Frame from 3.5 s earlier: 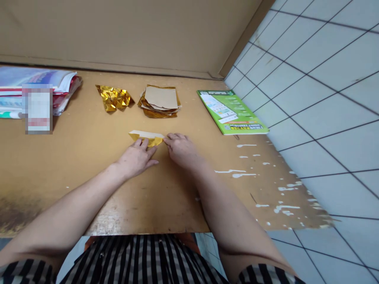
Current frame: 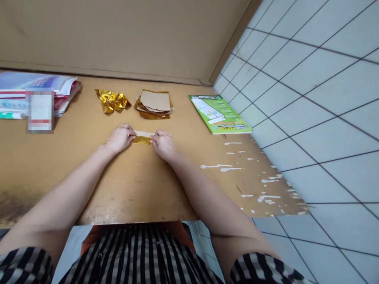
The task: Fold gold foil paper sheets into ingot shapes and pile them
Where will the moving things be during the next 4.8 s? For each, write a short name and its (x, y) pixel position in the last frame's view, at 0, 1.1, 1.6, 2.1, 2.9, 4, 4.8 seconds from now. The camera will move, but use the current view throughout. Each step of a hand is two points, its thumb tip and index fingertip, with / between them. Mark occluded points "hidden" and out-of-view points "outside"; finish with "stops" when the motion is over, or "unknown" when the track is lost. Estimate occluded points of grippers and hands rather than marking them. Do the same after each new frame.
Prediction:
folded gold foil paper sheet: (142, 137) (142, 137) (143, 136) (143, 136) (144, 139) (137, 127) (137, 128)
left hand: (133, 136)/(136, 137) (130, 135)/(131, 131) (130, 134)/(133, 131) (129, 135)/(135, 131) (134, 138)/(137, 139) (140, 135)/(137, 122) (140, 137)/(137, 123)
right hand: (150, 140)/(148, 141) (153, 136)/(151, 132) (153, 135)/(151, 133) (153, 136)/(149, 133) (152, 138)/(148, 140) (138, 126)/(134, 125) (136, 129)/(132, 126)

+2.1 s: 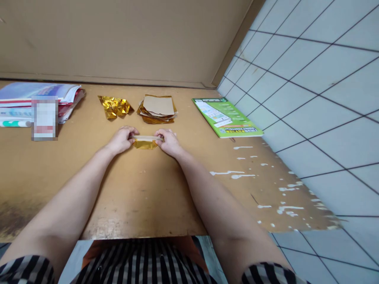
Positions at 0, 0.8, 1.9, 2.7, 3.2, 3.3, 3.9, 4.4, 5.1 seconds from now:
folded gold foil paper sheet: (146, 142) (147, 145) (140, 133) (139, 133) (138, 132) (138, 132) (136, 133) (135, 132) (139, 132)
left hand: (132, 141)/(137, 137) (137, 144)/(140, 145) (143, 141)/(140, 128) (143, 142)/(139, 129) (141, 143)/(137, 129) (140, 143)/(136, 129) (137, 142)/(131, 128) (129, 143)/(124, 126) (137, 141)/(136, 131)
right hand: (156, 141)/(152, 138) (156, 144)/(152, 146) (140, 132)/(137, 131) (138, 134)/(135, 132) (138, 135)/(135, 132) (138, 135)/(136, 132) (139, 134)/(138, 132) (142, 134)/(141, 133) (143, 133)/(141, 133)

